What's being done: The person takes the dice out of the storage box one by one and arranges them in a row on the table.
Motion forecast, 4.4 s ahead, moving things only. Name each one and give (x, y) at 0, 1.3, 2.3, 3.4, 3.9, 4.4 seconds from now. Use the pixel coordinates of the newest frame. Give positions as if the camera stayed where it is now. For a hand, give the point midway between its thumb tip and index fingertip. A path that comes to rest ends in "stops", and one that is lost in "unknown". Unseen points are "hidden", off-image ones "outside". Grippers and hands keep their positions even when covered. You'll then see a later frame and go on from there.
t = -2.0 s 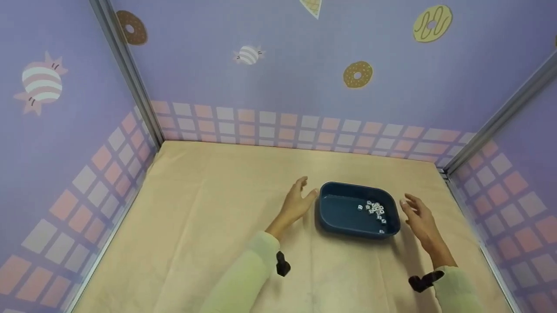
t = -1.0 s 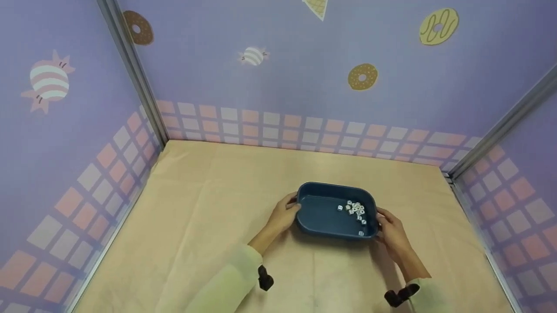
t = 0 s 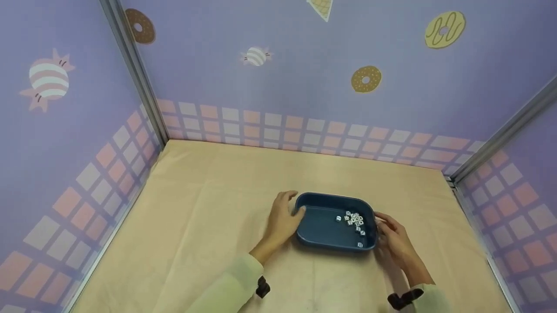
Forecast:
small white die: (339, 218) (341, 219) (338, 219) (343, 211) (295, 200) (283, 216)
left hand: (299, 197) (338, 216) (337, 216) (341, 207) (294, 196) (283, 212)

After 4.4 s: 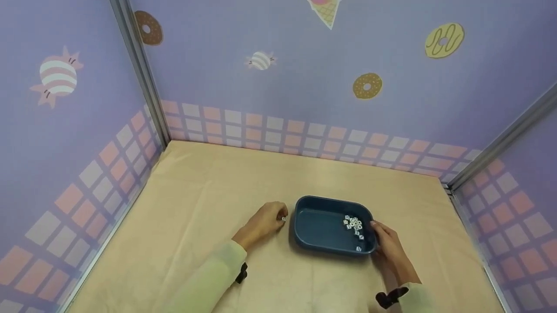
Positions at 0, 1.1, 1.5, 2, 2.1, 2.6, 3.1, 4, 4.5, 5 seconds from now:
small white die: (359, 249) (359, 249) (359, 249) (359, 249) (359, 249) (359, 249) (359, 249) (359, 249) (359, 247) (344, 222)
left hand: (283, 214) (284, 206) (312, 202) (345, 221) (350, 223) (358, 232) (358, 239) (359, 243) (358, 242) (344, 219)

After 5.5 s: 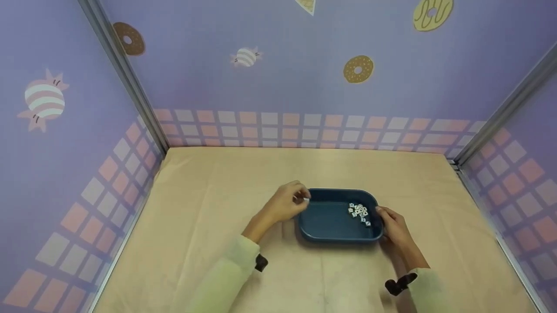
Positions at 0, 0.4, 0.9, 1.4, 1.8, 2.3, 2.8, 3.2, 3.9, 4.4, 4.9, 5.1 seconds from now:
small white die: (306, 200) (285, 202) (283, 212) (284, 215) (286, 214) (286, 214) hidden hidden (286, 215) stops
left hand: (305, 197) (285, 200) (281, 208) (283, 211) (286, 211) (287, 211) (288, 201) (303, 197) (344, 203) (349, 204) (351, 208) (352, 208)

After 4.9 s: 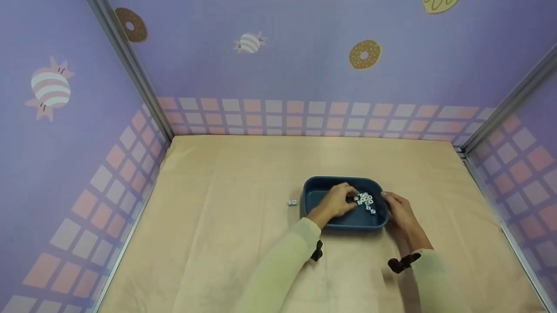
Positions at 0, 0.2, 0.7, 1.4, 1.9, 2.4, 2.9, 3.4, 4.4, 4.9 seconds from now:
small white die: (356, 198) (356, 198) (355, 200) (354, 201) (354, 198) (354, 188) (315, 179) (286, 192) (286, 202) (287, 202)
left hand: (354, 196) (355, 196) (354, 198) (352, 197) (353, 194) (351, 184) (315, 176) (286, 188) (285, 199) (287, 198)

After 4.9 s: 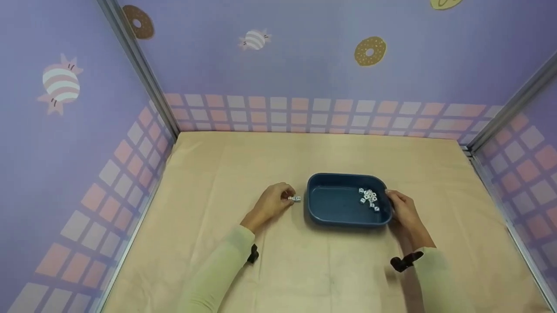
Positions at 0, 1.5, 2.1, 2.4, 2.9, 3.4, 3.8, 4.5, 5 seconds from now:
left hand: (291, 195) (301, 177) (344, 183) (355, 187) (363, 192) (363, 199) stops

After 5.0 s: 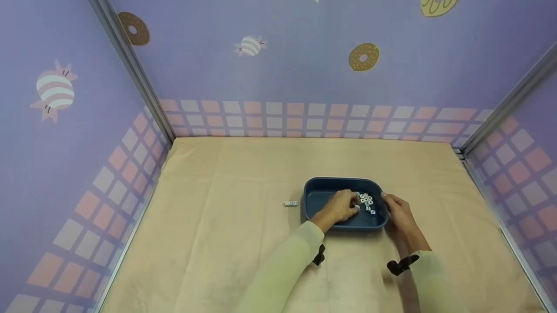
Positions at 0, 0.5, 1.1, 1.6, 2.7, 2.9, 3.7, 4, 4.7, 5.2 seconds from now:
small white die: (357, 207) (356, 207) (358, 205) (362, 191) (282, 197) (283, 201) stops
left hand: (356, 204) (356, 204) (357, 201) (360, 187) (282, 195) (282, 197) (284, 199) (285, 199) (295, 189) (330, 189)

